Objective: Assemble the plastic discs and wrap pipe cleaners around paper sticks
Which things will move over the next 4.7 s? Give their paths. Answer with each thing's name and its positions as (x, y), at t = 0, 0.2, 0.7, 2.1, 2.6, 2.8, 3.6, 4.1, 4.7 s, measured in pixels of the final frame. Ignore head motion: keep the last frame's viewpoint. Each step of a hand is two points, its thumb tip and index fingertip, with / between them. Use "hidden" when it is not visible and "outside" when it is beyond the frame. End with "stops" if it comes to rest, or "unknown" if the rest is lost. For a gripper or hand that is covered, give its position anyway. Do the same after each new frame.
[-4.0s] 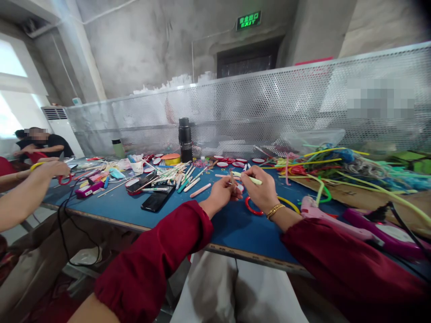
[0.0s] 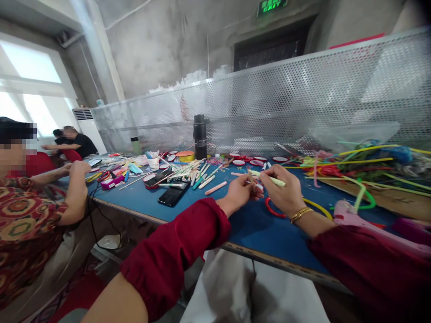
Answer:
pale yellow-green marker: (269, 179) (270, 178) (280, 171) hidden hidden hidden hidden hidden hidden
teal marker: (198, 183) (198, 183) (198, 183) (198, 183) (224, 163) (235, 154) (261, 167) (295, 156) (296, 176)
small flat craft stick: (251, 178) (252, 178) (250, 178) (237, 166) (234, 165) (231, 169) (244, 179) (237, 160) (253, 180)
left hand: (258, 183)/(257, 182) (259, 183)/(257, 183) (257, 183)/(256, 182) (244, 168)/(246, 168) (242, 166)/(243, 170) (236, 172)/(240, 176) (254, 182)/(245, 190) (245, 166)/(242, 166) (259, 183)/(260, 184)
right hand: (262, 174)/(264, 179) (263, 174)/(264, 179) (271, 167)/(269, 167) (203, 175)/(206, 175) unknown

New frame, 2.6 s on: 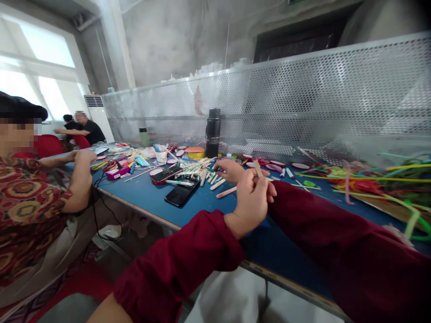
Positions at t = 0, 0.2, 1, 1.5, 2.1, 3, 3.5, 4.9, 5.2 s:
teal marker: (242, 165) (256, 157) (291, 175) (335, 166) (347, 193) (317, 200) stops
small flat craft stick: (258, 170) (252, 173) (266, 187) (256, 163) (277, 189) stops
left hand: (269, 172)/(268, 176) (257, 178)/(262, 182) (278, 191)/(266, 199) (265, 170)/(262, 170) (286, 193)/(286, 194) (290, 195)/(287, 195) (293, 195)/(287, 196) (290, 195)/(286, 197) (287, 196)/(286, 197)

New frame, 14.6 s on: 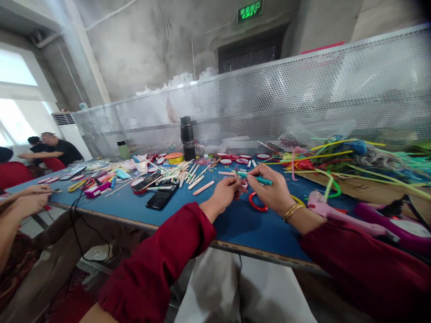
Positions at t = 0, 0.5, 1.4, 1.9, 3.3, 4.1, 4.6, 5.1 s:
teal marker: (257, 179) (257, 178) (259, 177) (258, 177) (257, 178) (257, 178) (258, 178) (261, 170)
right hand: (249, 176)/(251, 179) (250, 175)/(251, 178) (251, 174)/(253, 178) (251, 174)/(253, 178) (250, 175)/(251, 179) (250, 175)/(251, 180) (250, 175)/(253, 179) (252, 170)/(247, 169)

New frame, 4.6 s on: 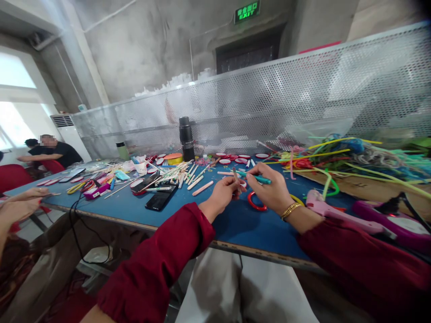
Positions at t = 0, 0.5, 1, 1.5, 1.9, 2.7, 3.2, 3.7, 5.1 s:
teal marker: (256, 178) (259, 170) (250, 177) (252, 176) (253, 175) (251, 177) (251, 180) stops
left hand: (246, 180)/(243, 185) (243, 179)/(243, 184) (240, 177)/(243, 181) (247, 210)/(251, 216) (233, 172)/(231, 172) (241, 180)/(236, 180) (244, 181)/(239, 183) stops
right hand: (248, 174)/(251, 178) (250, 170)/(246, 169) (239, 181)/(243, 177) (238, 181)/(245, 177) (237, 180)/(245, 175) (246, 174)/(240, 172) (244, 179)/(245, 180) stops

